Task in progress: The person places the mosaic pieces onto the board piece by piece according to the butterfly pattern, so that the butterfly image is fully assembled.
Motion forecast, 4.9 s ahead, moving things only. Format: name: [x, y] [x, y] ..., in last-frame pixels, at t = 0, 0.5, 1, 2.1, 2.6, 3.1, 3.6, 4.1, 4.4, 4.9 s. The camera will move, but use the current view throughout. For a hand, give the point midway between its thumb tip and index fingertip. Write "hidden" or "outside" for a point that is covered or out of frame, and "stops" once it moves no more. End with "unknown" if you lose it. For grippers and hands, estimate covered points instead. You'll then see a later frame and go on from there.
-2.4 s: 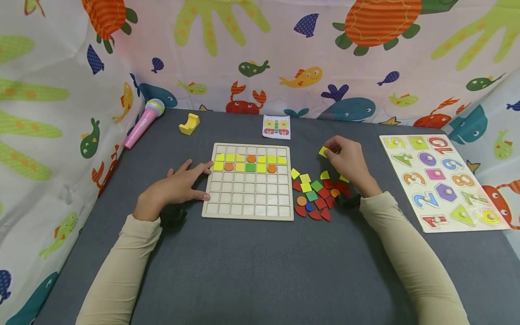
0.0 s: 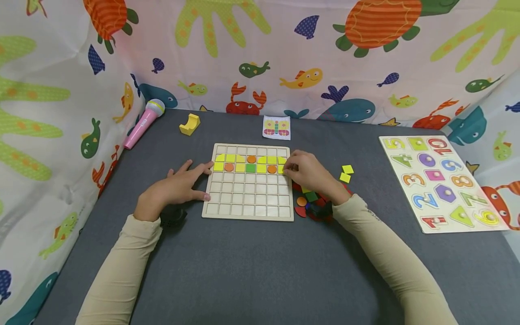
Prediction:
yellow quarter-circle tile: [295, 174] [295, 174] [295, 174] [295, 169] [282, 157] [245, 166] [220, 174] stops
right hand: [286, 172] [308, 164] [327, 164] [296, 170] [287, 156] [249, 164] [226, 172] [222, 173] [222, 172] [227, 174]

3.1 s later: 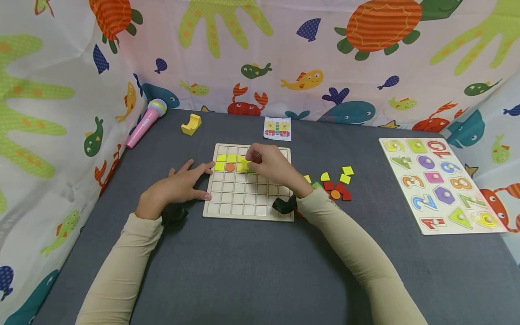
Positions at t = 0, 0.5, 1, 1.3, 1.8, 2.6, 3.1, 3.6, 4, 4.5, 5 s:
yellow quarter-circle tile: [246, 166] [221, 173] stops
yellow square tile: [307, 179] [307, 179] [307, 179] [307, 179] [307, 179] hidden hidden [306, 180] [310, 170] [292, 168] [266, 170]
right hand: [250, 164] [227, 172] [224, 173] [224, 172] [228, 174] [266, 171] [296, 174] [307, 181] [312, 169] [295, 167] [270, 169]

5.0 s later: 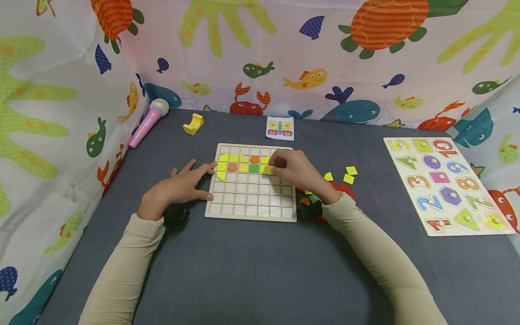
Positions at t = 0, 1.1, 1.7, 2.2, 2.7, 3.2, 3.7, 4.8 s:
yellow square tile: [268, 170] [231, 175] stops
yellow square tile: [309, 191] [309, 191] [309, 191] [309, 191] [309, 191] [309, 190] [309, 189] [297, 174]
right hand: [273, 169] [234, 173] [234, 174] [235, 176] [255, 174] [286, 176] [307, 184] [301, 172]

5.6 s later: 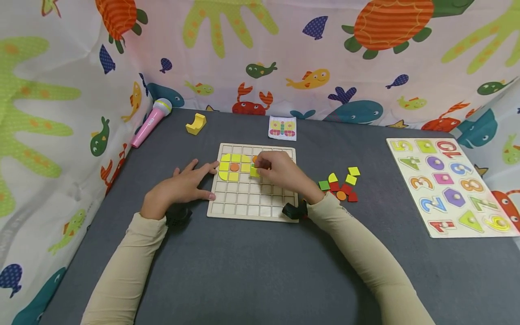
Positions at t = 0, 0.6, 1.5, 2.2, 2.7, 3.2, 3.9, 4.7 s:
yellow square tile: [254, 172] [244, 177] stops
green square tile: [324, 185] [324, 185] [324, 185] [324, 185] [324, 185] [325, 185] [303, 173] [263, 172]
right hand: [259, 171] [246, 175] [255, 181] [306, 180] [325, 183] [325, 185] [305, 172] [266, 172]

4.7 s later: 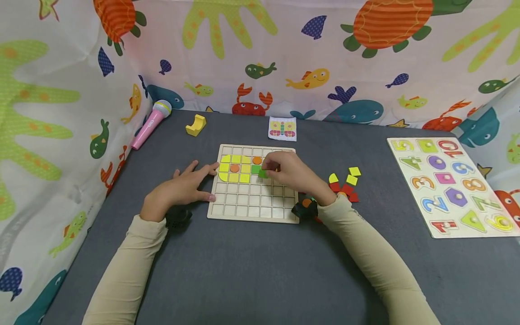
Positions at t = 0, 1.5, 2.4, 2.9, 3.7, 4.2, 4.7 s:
yellow square tile: [354, 171] [354, 171] [354, 171] [354, 171] [356, 168] [356, 165] [312, 165]
right hand: [266, 173] [261, 179] [320, 170] [341, 169] [357, 169] [358, 164] [316, 164]

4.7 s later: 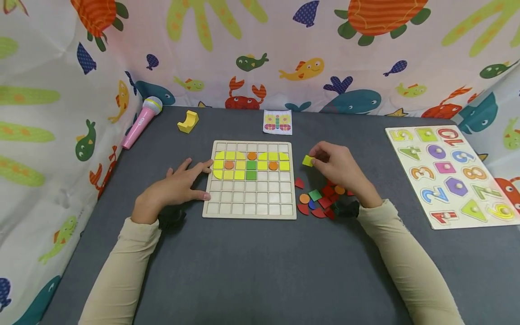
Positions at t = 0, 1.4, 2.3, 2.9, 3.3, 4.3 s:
yellow square tile: [308, 161] [261, 175] stops
yellow square tile: [349, 173] [349, 173] [349, 173] [349, 173] [349, 172] [312, 165]
right hand: [312, 159] [264, 174] [298, 171] [343, 165] [350, 173] [316, 163]

